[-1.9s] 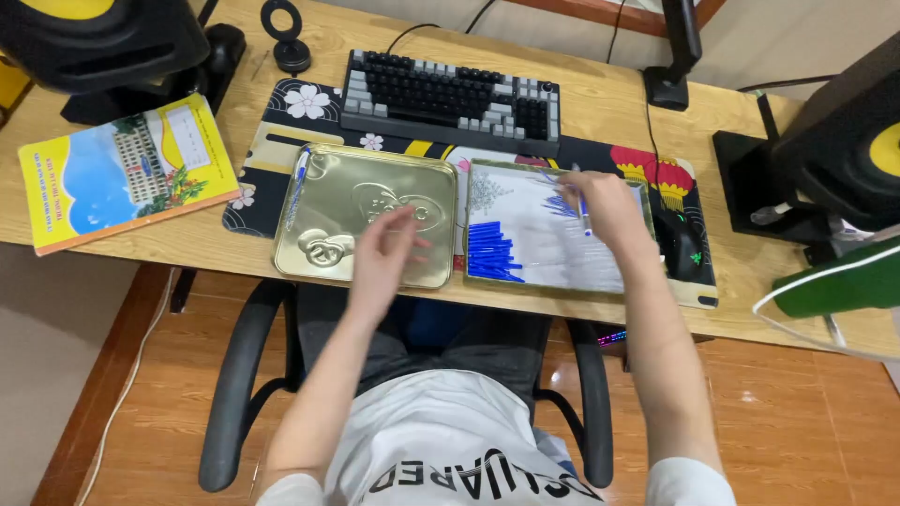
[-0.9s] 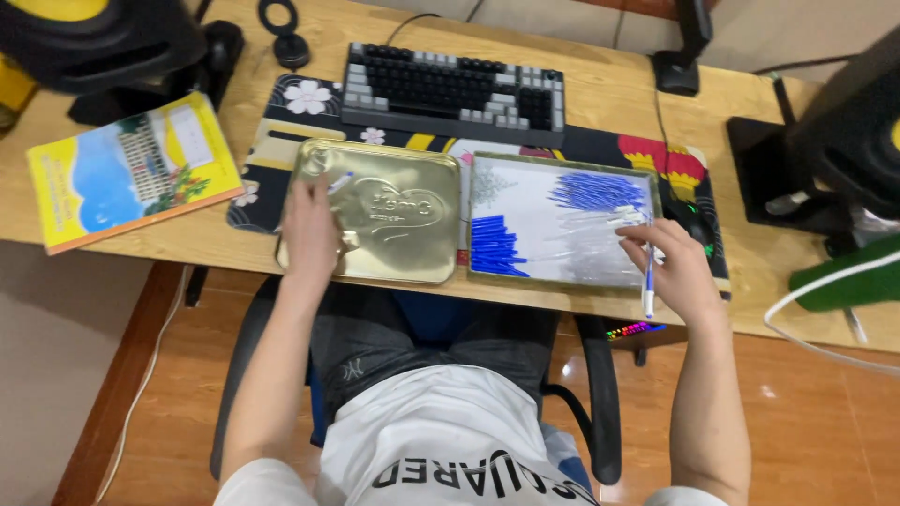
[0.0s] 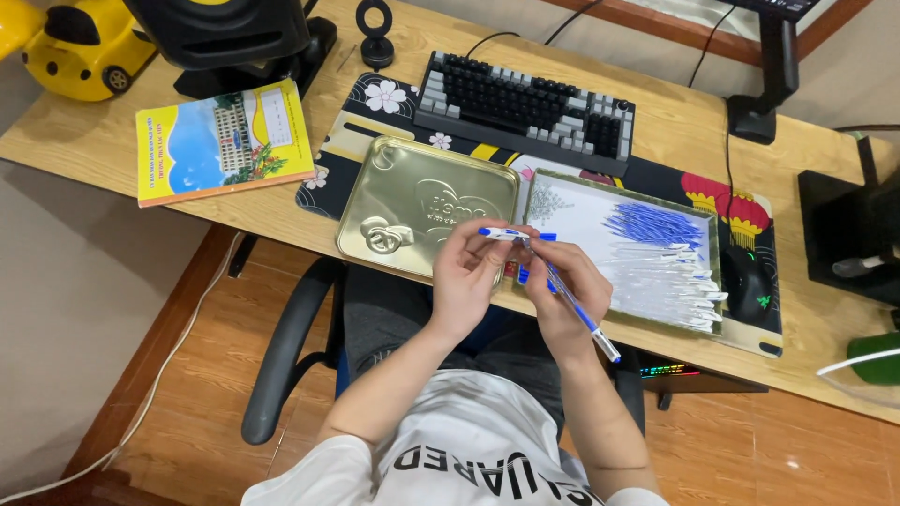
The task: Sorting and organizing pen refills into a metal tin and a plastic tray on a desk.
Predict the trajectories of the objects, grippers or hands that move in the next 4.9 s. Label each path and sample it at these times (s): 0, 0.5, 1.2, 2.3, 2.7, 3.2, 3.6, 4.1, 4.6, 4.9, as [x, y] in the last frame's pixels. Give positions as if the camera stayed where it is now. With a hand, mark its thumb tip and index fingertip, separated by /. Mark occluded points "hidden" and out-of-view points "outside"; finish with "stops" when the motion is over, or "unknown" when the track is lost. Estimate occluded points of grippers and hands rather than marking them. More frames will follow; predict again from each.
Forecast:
clear pen with white clip: [577, 309] [580, 299] [680, 323] [651, 258] [653, 243] [576, 214] [589, 245] [679, 237] [708, 315] [707, 316]
clear pen with white clip: [503, 235] [540, 256] [565, 266] [630, 194] [631, 177] hidden hidden hidden hidden hidden
blue pen plunger: [485, 232] [548, 257] [664, 268] hidden hidden hidden hidden hidden hidden hidden
thin blue ink refill: hidden hidden hidden [556, 245] [552, 224] [503, 223] [523, 235] [650, 218] hidden hidden
left hand: [505, 243]/[503, 223] [545, 258]/[546, 242] [560, 275]/[576, 262] [534, 257]/[539, 256] [525, 251]/[528, 248] [485, 253]/[489, 253] [509, 250]/[512, 249] [509, 259]/[516, 244] [452, 248]/[459, 229] [491, 268]/[502, 252]
right hand: [532, 254]/[533, 246] [550, 261]/[551, 241] [689, 272]/[681, 261] [617, 188]/[607, 195] [602, 190]/[592, 191] [541, 213]/[544, 222] [528, 221]/[543, 240] [674, 230]/[664, 219] [691, 294]/[687, 283] [691, 286]/[681, 273]

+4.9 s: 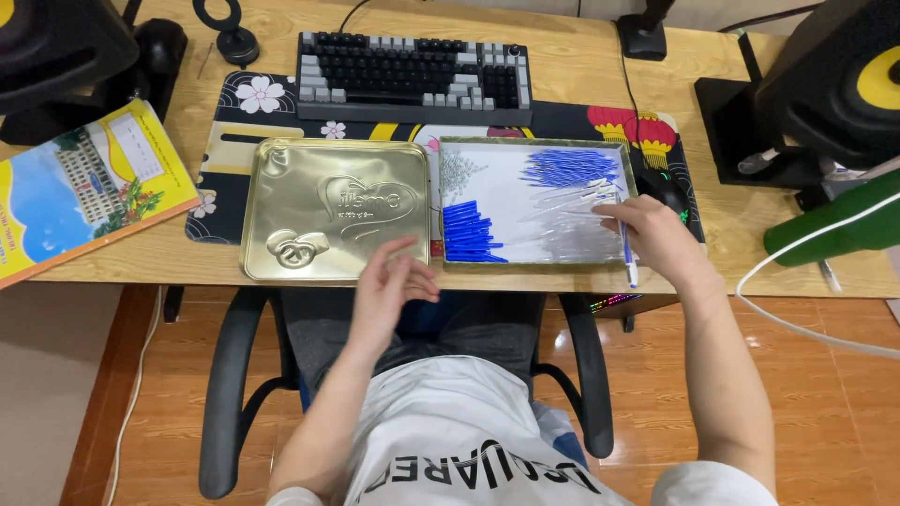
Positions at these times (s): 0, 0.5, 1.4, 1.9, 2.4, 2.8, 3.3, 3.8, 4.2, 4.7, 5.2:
clear pen with white clip: [627, 250] [507, 277] [410, 261] [422, 240] [421, 257] [424, 263] [410, 244] [375, 234] [311, 225] [377, 190] [417, 193]
thin blue ink refill: hidden hidden [564, 168] [558, 228] [509, 279] [485, 299] [519, 272] [490, 246] [490, 238] hidden hidden
thin blue ink refill: hidden hidden hidden hidden hidden hidden hidden [380, 237] [354, 229] [464, 226] [573, 164]
left hand: [406, 259]/[415, 239] [515, 291]/[523, 282] [417, 268]/[425, 262] [457, 258]/[454, 232] [458, 270]/[455, 242] [453, 271]/[452, 246] [441, 256]/[442, 236] [411, 243]/[416, 227] [340, 228]/[339, 212] [398, 202]/[400, 183] [427, 196]/[428, 181]
right hand: [607, 225]/[595, 214] [569, 238]/[563, 219] [593, 174]/[590, 173] [538, 234]/[559, 225] [467, 266]/[465, 262] [453, 269]/[449, 273] [481, 253]/[467, 249] [464, 254]/[462, 256] [478, 255]/[478, 247] [485, 239]/[481, 235] [586, 170]/[592, 161]

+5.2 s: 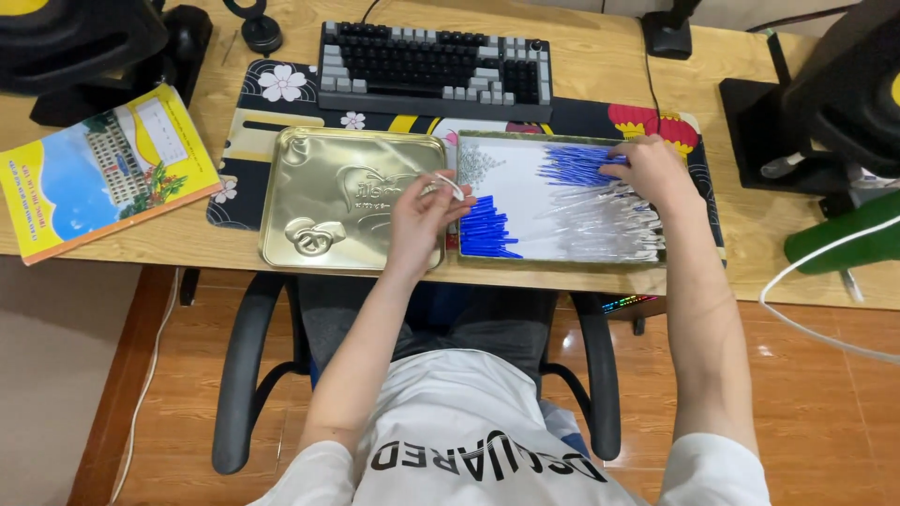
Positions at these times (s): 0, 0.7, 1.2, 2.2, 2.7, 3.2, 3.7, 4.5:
clear pen with white clip: [437, 184] [535, 135] hidden hidden hidden hidden hidden hidden
left hand: [447, 187]/[449, 172] [517, 163]/[523, 145] [457, 262]/[461, 235] [495, 308]/[491, 247] [492, 328]/[475, 249] [462, 311]/[488, 268] [331, 358]/[373, 314] [345, 361]/[378, 309]
right hand: [607, 168]/[613, 158] [525, 159]/[519, 139] [620, 230]/[612, 224] [471, 347]/[456, 287] [456, 345]/[446, 289] [475, 318]/[474, 299] [587, 255]/[549, 291] [532, 300]/[535, 343]

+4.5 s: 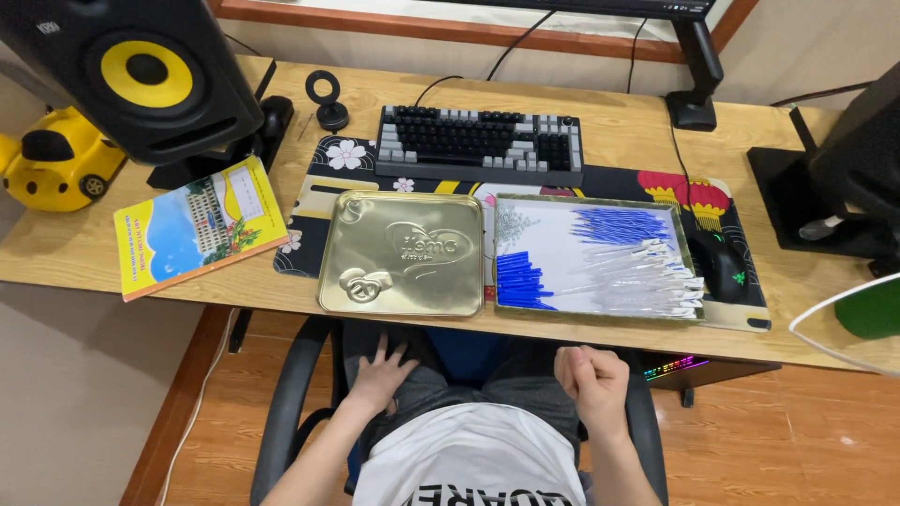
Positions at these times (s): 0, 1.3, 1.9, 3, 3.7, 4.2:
clear pen with white clip: hidden [631, 249] [617, 248] [461, 305] [463, 302] [496, 287]
left hand: [385, 412]/[418, 361] [380, 408]/[416, 361] [399, 391]/[424, 356] [474, 311]/[474, 299] [469, 308]/[468, 297] [491, 298]/[486, 290]
right hand: [570, 349]/[575, 392] [651, 254]/[652, 252] [606, 255]/[604, 246] [502, 321]/[500, 307] [544, 234]/[546, 224] [548, 273]/[547, 263]

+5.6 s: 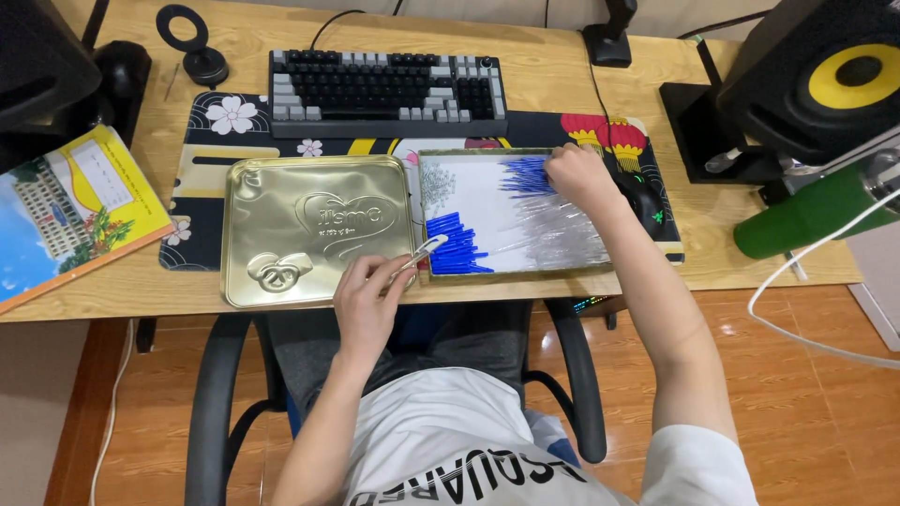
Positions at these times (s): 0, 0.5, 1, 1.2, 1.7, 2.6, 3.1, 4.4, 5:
clear pen with white clip: [416, 256] [405, 252] [409, 260] [411, 264] [406, 262] [408, 259] [423, 274] stops
thin blue ink refill: [541, 171] [531, 145] [504, 224] [485, 224] [402, 266] [401, 265] [415, 277] hidden hidden
blue pen plunger: hidden hidden hidden hidden hidden [455, 223] [455, 254] [475, 265] [481, 256]
right hand: [554, 179]/[555, 172] [535, 170]/[537, 147] [506, 222]/[498, 214] [503, 212]/[495, 207] [457, 212]/[452, 208] [464, 230]/[457, 224] [462, 255]/[458, 243] [470, 273]/[437, 229] [485, 266]/[471, 218]

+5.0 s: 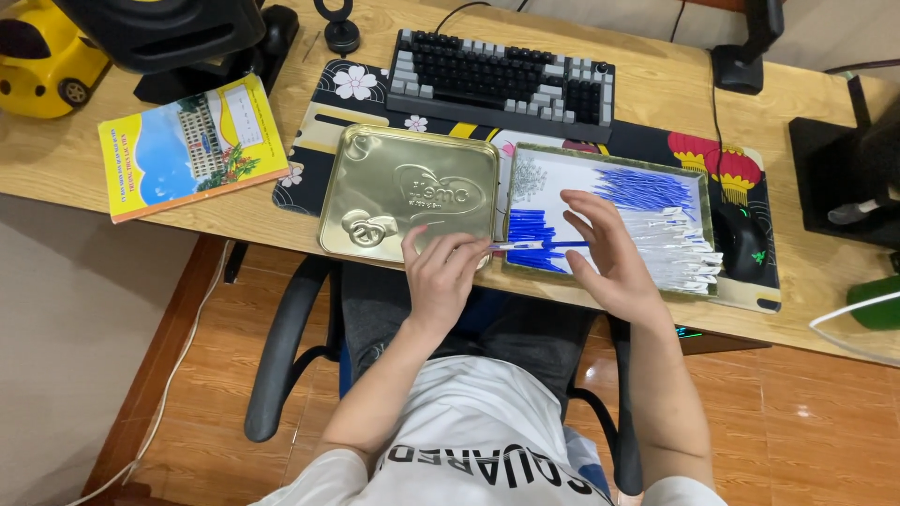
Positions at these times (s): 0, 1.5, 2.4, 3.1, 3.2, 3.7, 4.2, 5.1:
clear pen with white clip: [499, 246] [504, 250] [509, 245] [522, 244] [520, 243] [510, 252] [517, 268] [532, 273]
blue pen plunger: [565, 245] [559, 249] [547, 235] [549, 218] [541, 217] hidden hidden hidden
left hand: [483, 247]/[486, 245] [489, 252]/[493, 246] [487, 260]/[505, 243] [520, 267]/[515, 252] [510, 263]/[513, 254] [500, 257]/[506, 255] [515, 271]/[506, 277] [520, 290]/[518, 286]
right hand: [569, 253]/[568, 202] [615, 244]/[602, 191] [547, 277]/[522, 294] [528, 251]/[558, 212] [525, 250]/[552, 212] [512, 255]/[543, 209] [630, 447]/[637, 465] [513, 292]/[508, 254]

